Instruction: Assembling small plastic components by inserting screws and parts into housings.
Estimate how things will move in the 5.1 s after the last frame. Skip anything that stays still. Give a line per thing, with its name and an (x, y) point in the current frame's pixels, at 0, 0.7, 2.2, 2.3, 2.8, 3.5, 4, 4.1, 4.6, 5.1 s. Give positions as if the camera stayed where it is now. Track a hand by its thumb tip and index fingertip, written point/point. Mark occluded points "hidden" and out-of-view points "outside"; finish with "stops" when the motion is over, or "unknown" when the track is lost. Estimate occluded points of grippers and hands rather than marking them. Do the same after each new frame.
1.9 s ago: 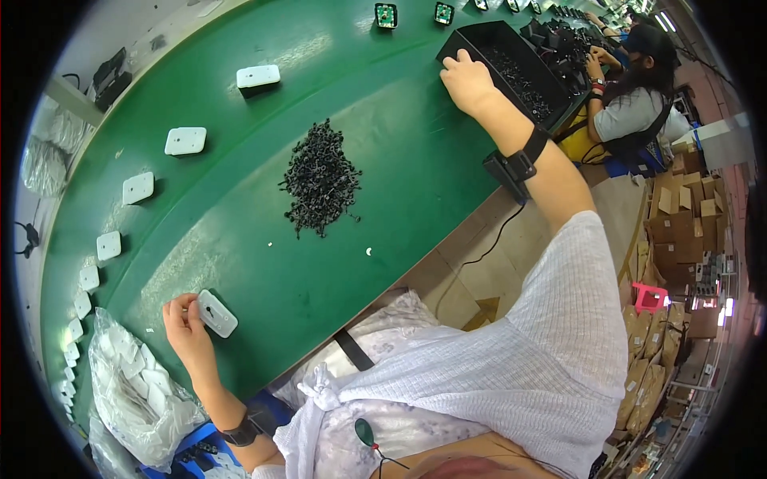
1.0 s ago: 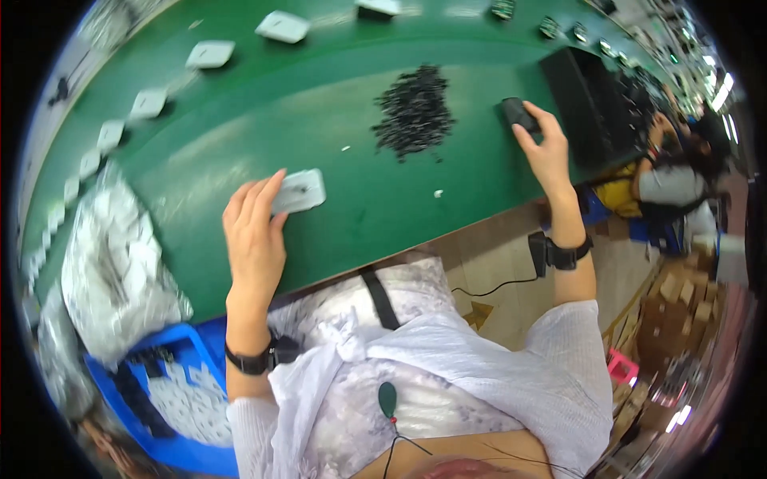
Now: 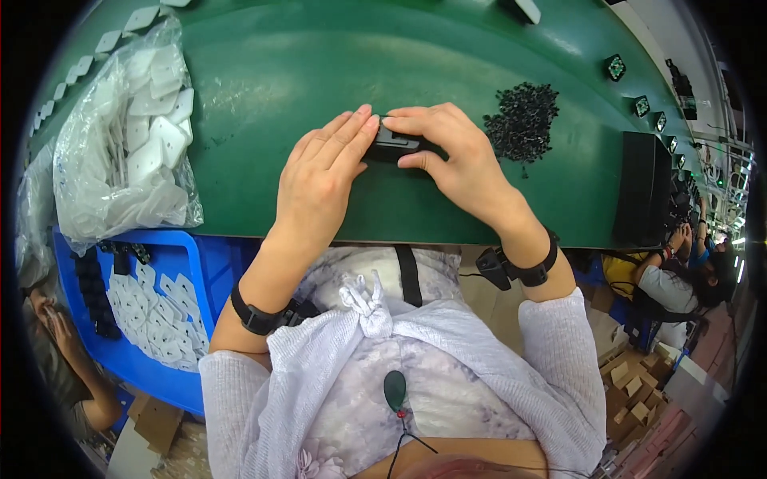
white plastic cover: hidden (543, 61) (547, 20) stops
black plastic housing: (393, 140) (522, 35) (528, 25) stops
bunch of black housings with circuit boards: hidden hidden (135, 228) (136, 228) (123, 225) (124, 234) (100, 271) (88, 274) outside (611, 150)
left hand: (354, 158)/(377, 117) (427, 119)/(423, 85) (136, 255)/(104, 236) (135, 255)/(102, 236) (128, 236)/(101, 221) (113, 226)/(106, 222) (92, 275)/(80, 272) (85, 289)/(71, 287) unknown
right hand: (412, 152)/(396, 115) (539, 62)/(559, 27) (167, 249)/(167, 202) (165, 249)/(165, 200) (120, 251)/(135, 206) (104, 227)/(113, 236) (85, 279)/(92, 251) (79, 292)/(78, 257) outside (618, 161)/(630, 155)

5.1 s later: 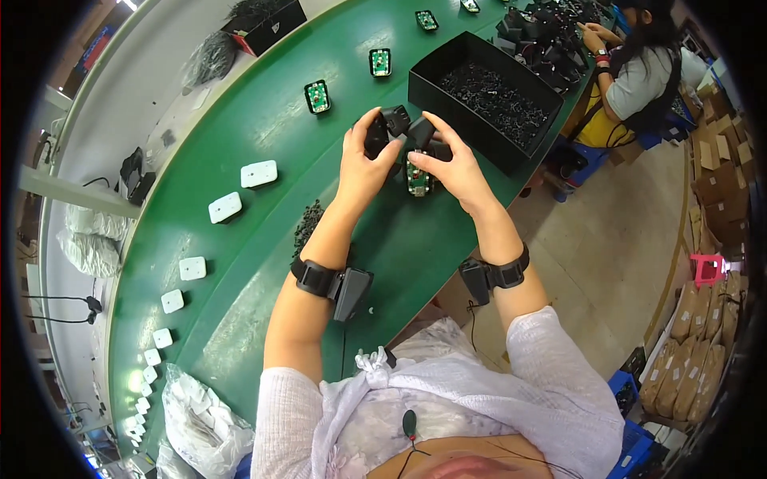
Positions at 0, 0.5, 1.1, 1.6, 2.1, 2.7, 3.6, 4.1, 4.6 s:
white plastic cover: hidden hidden hidden hidden hidden (222, 372) (249, 329) (241, 319) (237, 330)
small black pin: hidden hidden hidden hidden hidden (239, 339) (243, 330) (243, 324) (240, 334)
left hand: (396, 145)/(374, 110) (377, 167)/(372, 128) outside (207, 430)/(202, 425) (224, 411)/(208, 405) (229, 383)/(216, 373) (250, 333)/(245, 324) (245, 335)/(244, 328) (240, 340)/(239, 337)
right hand: (411, 152)/(423, 117) (446, 159)/(462, 132) (362, 234)/(364, 226) (368, 203)/(364, 197) (300, 271)/(293, 265) (241, 338)/(237, 332) (246, 328)/(244, 324) (251, 324)/(247, 320) (246, 331)/(243, 317)

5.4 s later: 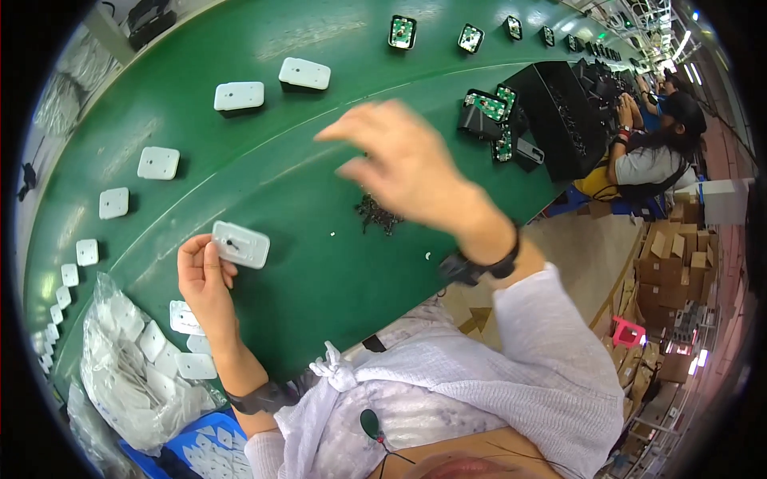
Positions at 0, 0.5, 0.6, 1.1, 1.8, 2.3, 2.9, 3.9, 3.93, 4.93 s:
white plastic cover: (241, 244) (241, 252) (250, 255) (273, 270) hidden hidden (273, 269) (349, 72) (345, 72) (303, 88)
small black pin: (232, 244) (240, 252) (246, 254) (278, 264) hidden hidden hidden hidden hidden hidden
black plastic housing: (478, 123) (456, 103) (421, 108) (301, 197) (269, 275) (269, 273) (262, 253) (330, 75) (326, 76) (299, 100)
white plastic cover: (186, 317) (186, 317) (186, 317) (186, 317) (186, 317) (186, 317) (186, 317) (186, 317) (190, 314) (281, 283)
left hand: (214, 243)/(215, 235) (256, 252)/(219, 228) (265, 263)/(229, 233) (274, 285)/(260, 255) (261, 303)/(259, 268) (260, 305)/(259, 272) (277, 281)/(259, 261) (192, 309)/(162, 302) (192, 309)/(162, 303) (272, 279)/(266, 275)
right hand: (358, 167)/(336, 137) (464, 114)/(441, 84) (414, 134)/(401, 94) (332, 194)/(300, 182) (307, 264)/(273, 262) (310, 267)/(274, 265) (282, 259)/(255, 224) (349, 67)/(338, 57) (341, 69)/(331, 61) (360, 162)/(358, 156)

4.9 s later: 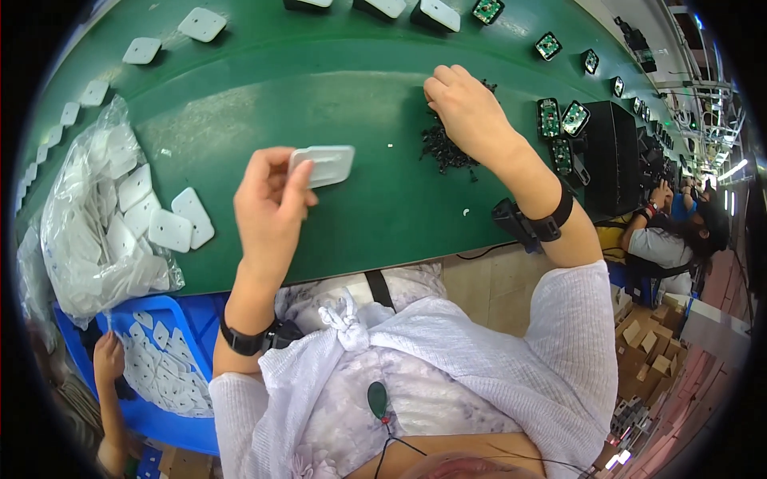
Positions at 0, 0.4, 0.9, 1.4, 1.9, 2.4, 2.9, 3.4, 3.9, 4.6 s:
white plastic cover: (322, 165) (333, 169) (326, 172) (338, 167) (332, 186) (347, 174) (283, 178) (321, 177) (319, 169) (315, 157)
small black pin: hidden (372, 136) (337, 179) (333, 180) (333, 193) (335, 176) (278, 170) (327, 175) hidden hidden
black plastic housing: (488, 10) (488, 10) (488, 10) (488, 10) (488, 10) (488, 10) (465, 10) (371, 129) (315, 182) (299, 133)
left hand: (306, 164)/(300, 159) (327, 176)/(333, 164) (327, 185)/(328, 173) (326, 188)/(329, 178) (322, 201)/(320, 199) (313, 171)/(324, 164) (283, 173)/(257, 150) (296, 199)/(299, 154) (279, 206)/(298, 167) (310, 171)/(298, 159)
right hand: (434, 103)/(436, 96) (376, 130)/(376, 124) (352, 180)/(350, 171) (349, 182)/(353, 181) (348, 192)/(370, 161) (350, 191)/(364, 169) outside (390, 149)/(384, 114) (339, 194)/(316, 168) (340, 158)/(324, 118)

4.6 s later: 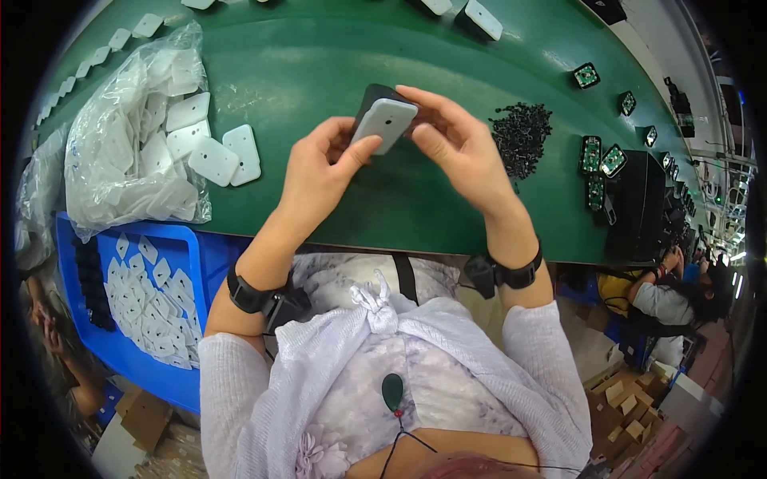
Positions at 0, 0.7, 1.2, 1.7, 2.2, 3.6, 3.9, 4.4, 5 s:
white plastic cover: (383, 126) (511, 71) (536, 45) (500, 23) stops
black plastic housing: (375, 99) (503, 49) (522, 47) (488, 31) stops
white plastic cover: (213, 160) (220, 158) (224, 156) (195, 144) (394, 144) (427, 148) (407, 148) (412, 168) (341, 146)
small black pin: hidden hidden hidden hidden (514, 186) hidden (399, 158) (364, 148) (333, 141)
black plastic housing: (585, 75) (585, 75) (585, 75) (585, 75) (585, 75) (585, 75) (585, 75) (585, 75) (559, 62)
left hand: (373, 139)/(362, 127) (261, 162)/(243, 130) (200, 180)/(209, 133) (202, 157)/(199, 138) (374, 152)/(389, 113) (407, 168)/(408, 162) (378, 159)/(378, 157) (386, 172)/(385, 168) (321, 113)/(326, 113)
right hand: (411, 131)/(402, 93) (515, 66)/(519, 40) (532, 34)/(528, 31) (552, 84)/(550, 72) (509, 185)/(520, 181) (430, 163)/(437, 165) (406, 162)/(419, 169) (410, 179)/(432, 171) (551, 29)/(569, 44)

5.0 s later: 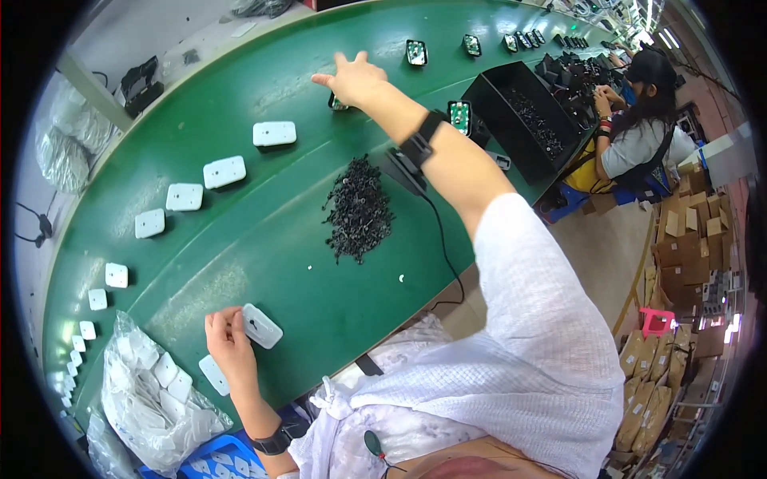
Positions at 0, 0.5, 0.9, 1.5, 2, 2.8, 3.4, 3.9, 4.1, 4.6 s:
white plastic cover: (260, 326) (261, 320) (278, 318) (275, 337) (276, 327) (277, 311) (315, 112) (299, 119) stops
small black pin: (255, 323) (256, 316) (280, 314) hidden hidden hidden hidden hidden hidden hidden
black plastic housing: (340, 98) (259, 203) (259, 258) (276, 316) (280, 317) (261, 286) (309, 124) (297, 132) stops
white plastic cover: (215, 375) (215, 375) (215, 375) (215, 375) (215, 375) (215, 375) (217, 371) (219, 360) (218, 351) (230, 339)
left hand: (233, 313)/(235, 310) (274, 325)/(237, 306) (276, 337)/(258, 310) (262, 344)/(251, 315) (276, 348)/(269, 317) (287, 323)/(285, 308) (236, 377)/(202, 367) (230, 375)/(212, 357) (235, 365)/(225, 352) (249, 353)/(224, 335)
right hand: (310, 81)/(340, 68) (256, 217)/(247, 185) (271, 262)/(255, 242) (301, 314)/(271, 302) (306, 317)/(273, 307) (277, 313)/(257, 276) (306, 110)/(305, 103) (327, 181)/(320, 172) (328, 197)/(326, 190) (291, 264)/(283, 260)

